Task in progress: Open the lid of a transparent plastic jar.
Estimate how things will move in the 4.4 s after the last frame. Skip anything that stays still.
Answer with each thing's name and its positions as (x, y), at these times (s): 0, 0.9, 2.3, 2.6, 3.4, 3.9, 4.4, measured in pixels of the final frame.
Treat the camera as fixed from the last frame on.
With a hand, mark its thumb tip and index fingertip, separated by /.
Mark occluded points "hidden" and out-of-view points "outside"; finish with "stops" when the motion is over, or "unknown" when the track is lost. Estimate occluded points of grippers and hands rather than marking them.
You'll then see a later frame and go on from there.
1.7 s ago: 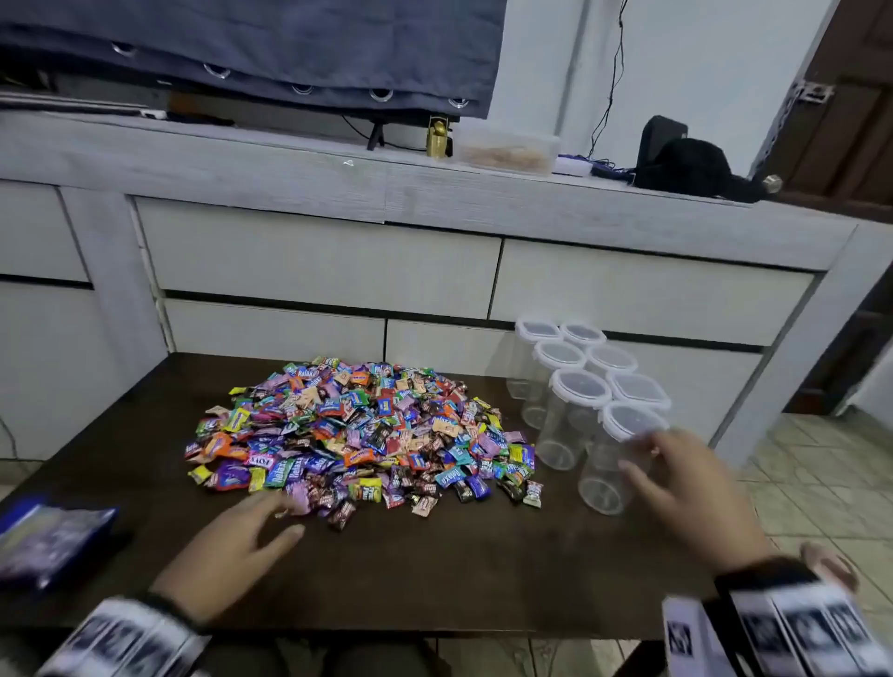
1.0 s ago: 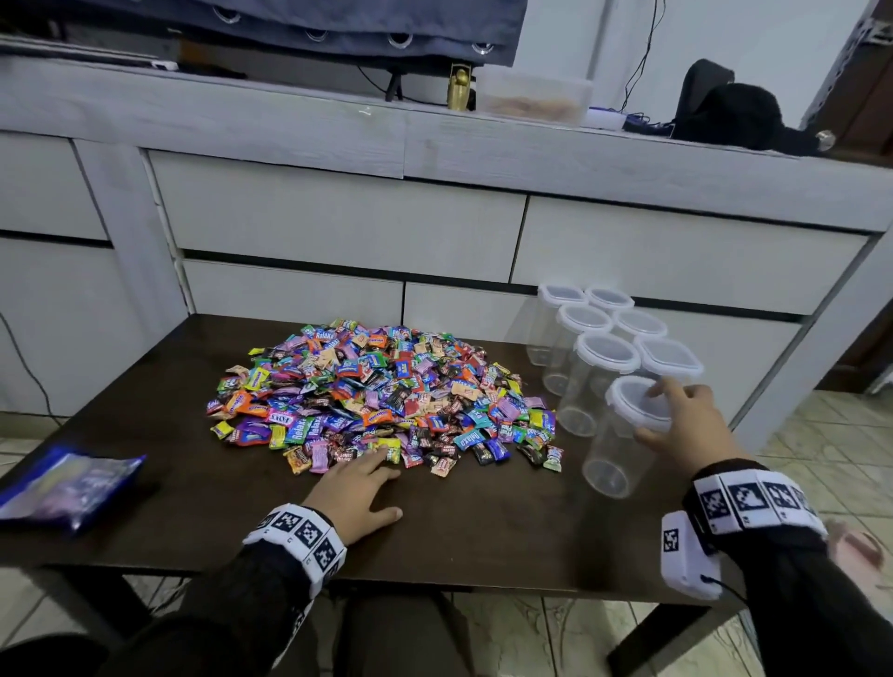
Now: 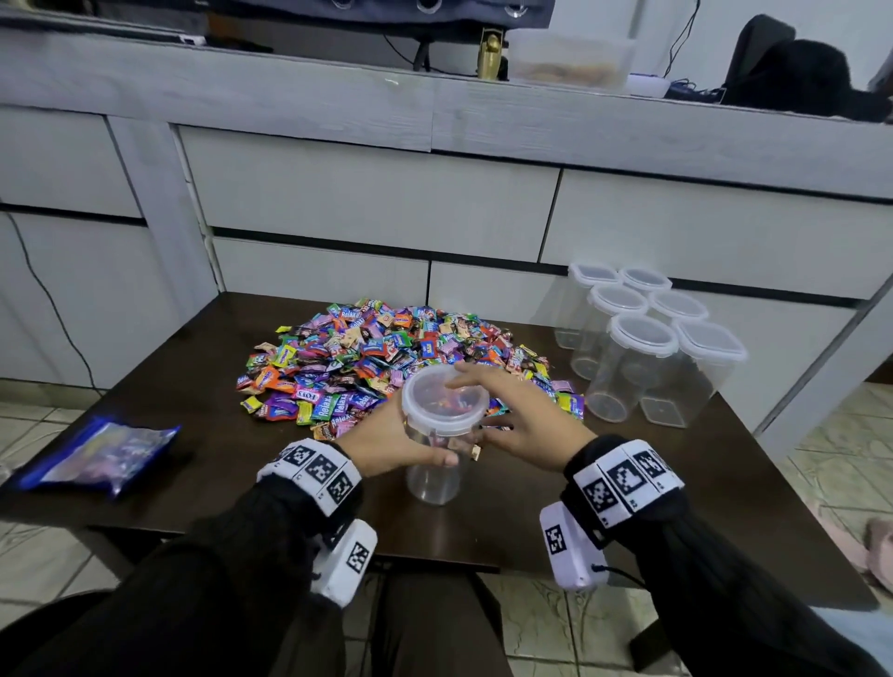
round transparent plastic jar: (440, 445) (449, 448) (464, 441) (465, 439) (471, 438) (475, 441) (475, 447)
round translucent jar lid: (445, 398) (457, 399) (468, 389) (469, 387) (480, 370) (483, 380) (484, 393)
left hand: (450, 464)/(451, 386) (455, 452)/(443, 380) (482, 441)/(444, 373) (486, 450)/(458, 359) (505, 429)/(475, 360) (504, 443)/(479, 361) (490, 463)/(477, 381)
right hand: (477, 430)/(448, 386) (467, 360)/(486, 404) (450, 429)/(442, 370) (452, 432)/(445, 373) (487, 408)/(478, 369) (468, 404)/(464, 373) (458, 415)/(458, 366)

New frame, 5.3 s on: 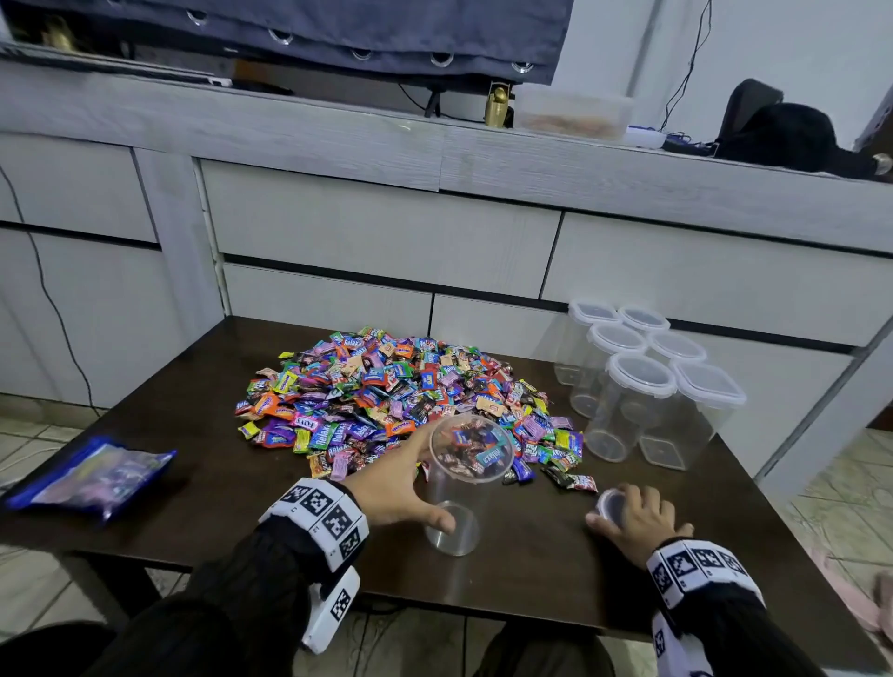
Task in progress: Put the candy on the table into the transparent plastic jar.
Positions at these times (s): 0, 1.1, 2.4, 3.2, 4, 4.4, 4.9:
handful of wrapped candies: hidden hidden (471, 379) (487, 441) (450, 519) stops
handful of wrapped candies: hidden hidden (520, 372) (520, 358) (503, 365) (458, 424) (451, 427)
left hand: (461, 529)/(456, 419) (412, 450)/(399, 406) (498, 371)/(488, 379) (509, 446)/(506, 440) (473, 489)/(460, 387) (468, 479)/(461, 420) (468, 478)/(467, 411)
right hand: (583, 509)/(619, 485) (456, 446)/(467, 405) (509, 380)/(508, 360) (512, 366)/(510, 345) (493, 372)/(490, 352) (456, 409)/(445, 402) (449, 430)/(449, 432)

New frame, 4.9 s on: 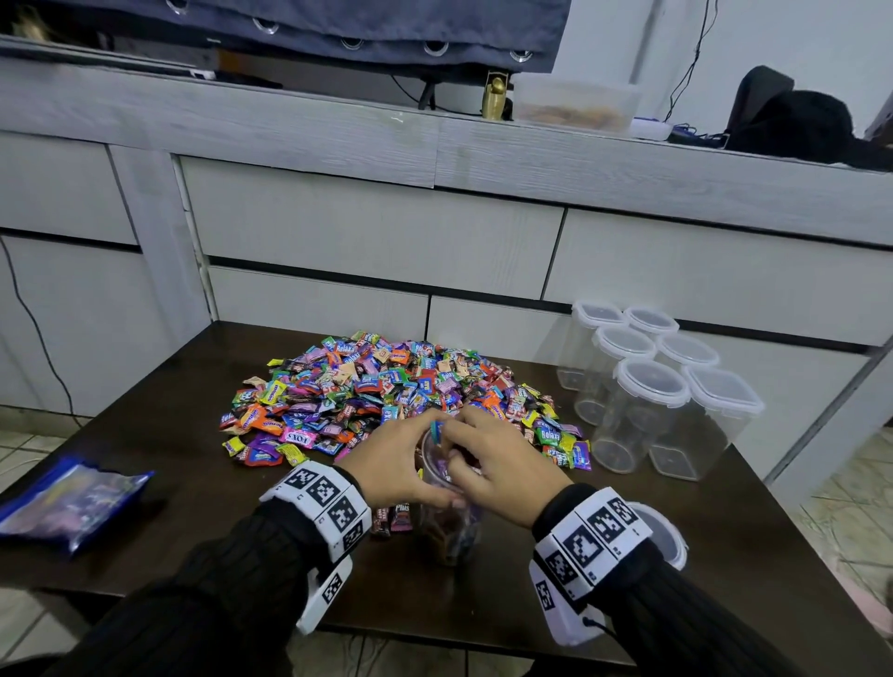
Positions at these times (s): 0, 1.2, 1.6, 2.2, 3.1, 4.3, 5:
handful of wrapped candies: (449, 449) (448, 520) (448, 520) (448, 520) hidden hidden hidden
handful of wrapped candies: hidden hidden hidden (398, 437) (474, 405) (469, 448) (447, 506)
handful of wrapped candies: hidden hidden hidden (507, 433) (521, 396) (526, 399) (528, 396)
left hand: (469, 504)/(467, 428) (410, 494)/(398, 419) (429, 471)/(428, 435) (416, 443)/(408, 427) (500, 414)/(477, 408) (497, 451)/(477, 446) (489, 450)/(507, 428)
right hand: (447, 451)/(447, 452) (442, 488)/(463, 430) (450, 473)/(455, 435) (504, 444)/(493, 420) (515, 410)/(503, 384) stops

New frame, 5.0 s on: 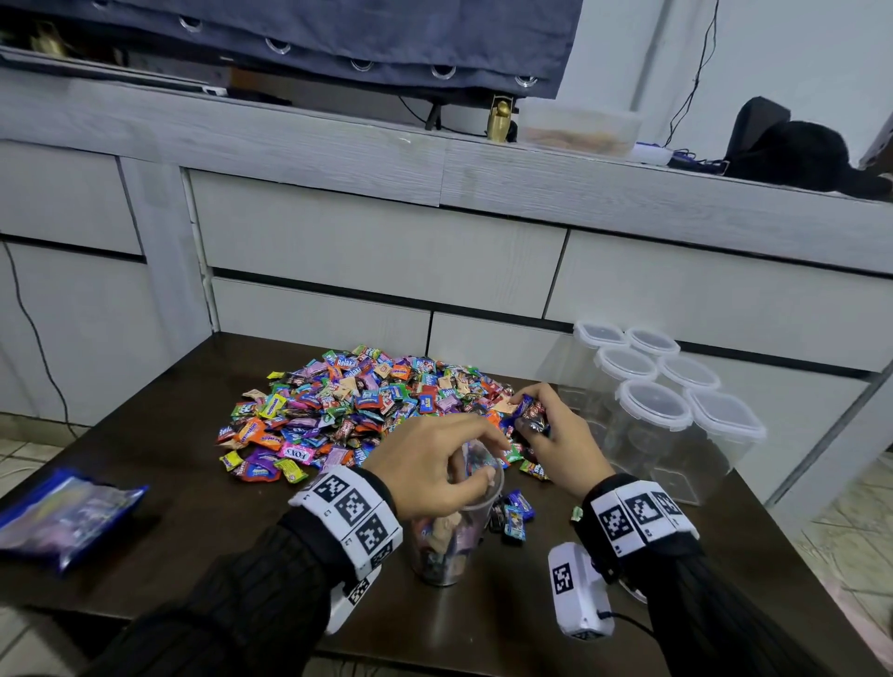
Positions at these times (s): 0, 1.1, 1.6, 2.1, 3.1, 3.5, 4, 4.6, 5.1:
handful of wrapped candies: (530, 416) (448, 466) (465, 461) (449, 494) stops
handful of wrapped candies: hidden hidden hidden hidden hidden hidden hidden (385, 438) (438, 369)
handful of wrapped candies: hidden hidden hidden hidden hidden hidden hidden (499, 451) (524, 419)
left hand: (491, 472)/(511, 450) (480, 522)/(465, 402) (479, 516)/(466, 423) (419, 436)/(420, 394) (412, 506)/(402, 446) (402, 483)/(402, 454) (384, 470)/(397, 451) (393, 438)/(385, 427) (443, 377)/(447, 379)
right hand: (517, 424)/(512, 402) (460, 482)/(433, 449) (455, 467)/(436, 447) (500, 426)/(509, 406) (440, 492)/(443, 452) (455, 491)/(460, 451) (458, 488)/(459, 451) (480, 467)/(481, 452) (512, 420)/(513, 407)

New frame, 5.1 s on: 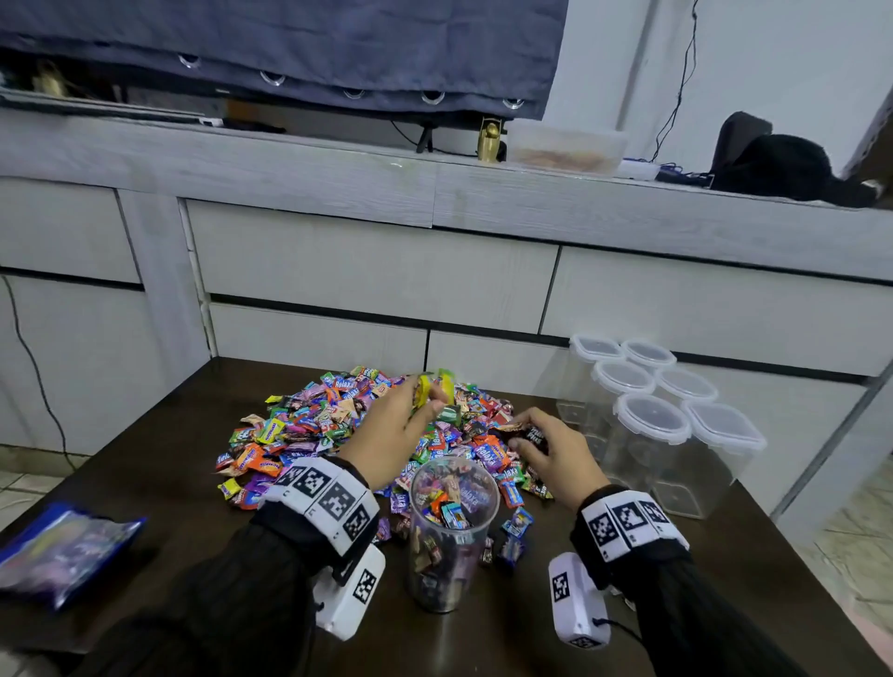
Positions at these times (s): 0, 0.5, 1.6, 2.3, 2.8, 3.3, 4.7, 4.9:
handful of wrapped candies: (434, 391) (456, 483) (452, 513) hidden hidden hidden hidden hidden
handful of wrapped candies: (522, 437) (520, 441) (521, 423) (450, 478) (444, 487) (449, 502) stops
left hand: (439, 398)/(443, 400) (471, 485)/(470, 473) (489, 504)/(485, 471) (460, 550)/(458, 438) (460, 552)/(453, 444) (452, 565)/(458, 440) (404, 515)/(405, 473) (402, 509)/(402, 478)
right hand: (510, 439)/(511, 425) (506, 444)/(507, 430) (503, 426)/(502, 414) (443, 483)/(439, 470) (448, 499)/(426, 478) (451, 478)/(436, 479) unknown

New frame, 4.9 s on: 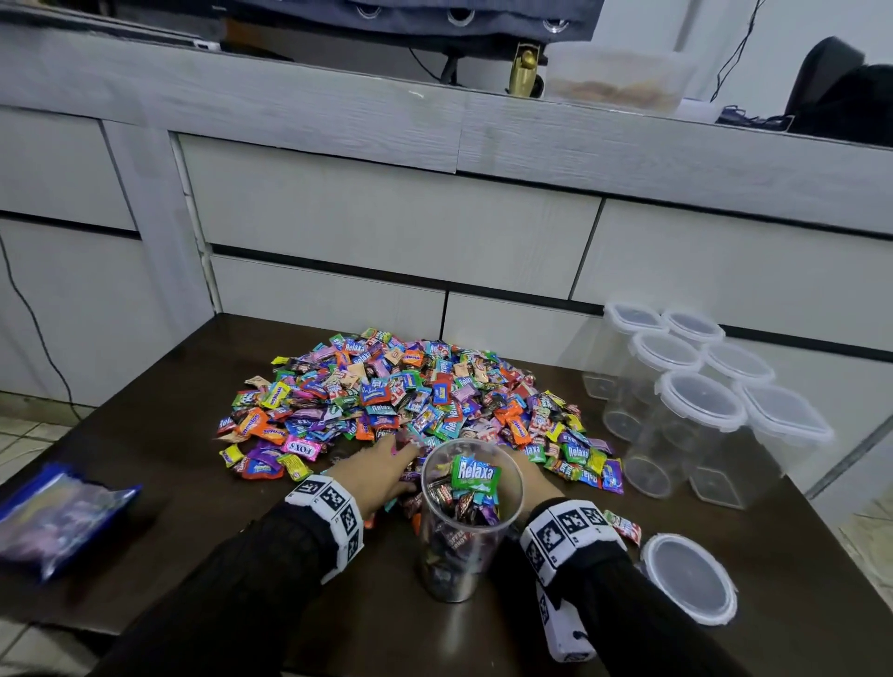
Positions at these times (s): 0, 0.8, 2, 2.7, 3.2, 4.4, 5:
round transparent plastic jar: (463, 523) (463, 523) (463, 523) (463, 523) (463, 531) (457, 525) (427, 514)
handful of wrapped candies: (409, 456) (442, 364) (497, 475) (480, 477) (476, 499) hidden hidden
handful of wrapped candies: hidden (551, 394) (554, 407) (551, 397) (507, 446) (459, 474) (435, 482)
left hand: (415, 484)/(416, 451) (453, 372)/(433, 372) (484, 481)/(484, 446) (497, 492)/(518, 413) (514, 560)/(489, 385) (494, 537)/(486, 401) (451, 527)/(469, 435)
right hand: (484, 465)/(483, 455) (539, 406)/(530, 396) (541, 417)/(531, 403) (535, 404)/(525, 389) (497, 456)/(479, 438) (456, 493)/(450, 462) (535, 546)/(555, 503)

